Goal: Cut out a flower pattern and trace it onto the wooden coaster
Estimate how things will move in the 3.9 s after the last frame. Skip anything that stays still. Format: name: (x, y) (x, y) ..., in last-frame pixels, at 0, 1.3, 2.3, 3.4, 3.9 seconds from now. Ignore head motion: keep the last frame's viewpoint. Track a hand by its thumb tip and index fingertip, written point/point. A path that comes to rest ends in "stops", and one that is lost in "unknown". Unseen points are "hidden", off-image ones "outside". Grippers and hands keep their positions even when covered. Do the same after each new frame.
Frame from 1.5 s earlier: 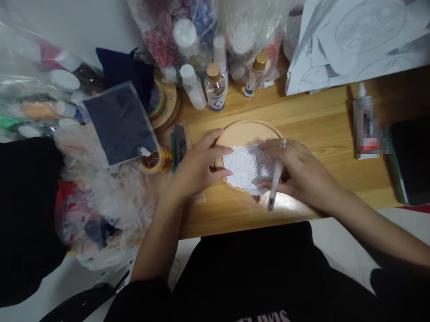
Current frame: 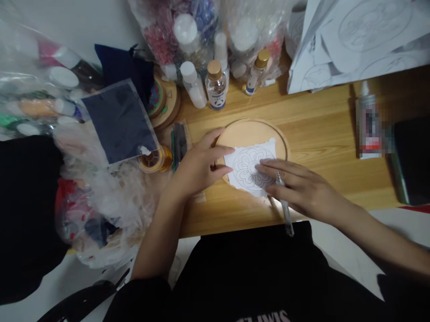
translucent white pen: (284, 203) (283, 205) (260, 186) (279, 185) (282, 188)
left hand: (228, 169)/(235, 154) (231, 178)/(234, 154) (233, 176)/(235, 155) (232, 178)/(235, 154) (233, 181)/(236, 160)
right hand: (271, 190)/(268, 191) (273, 190)/(260, 189) (245, 179)/(245, 167) (256, 181)/(257, 166) (258, 183)/(254, 166)

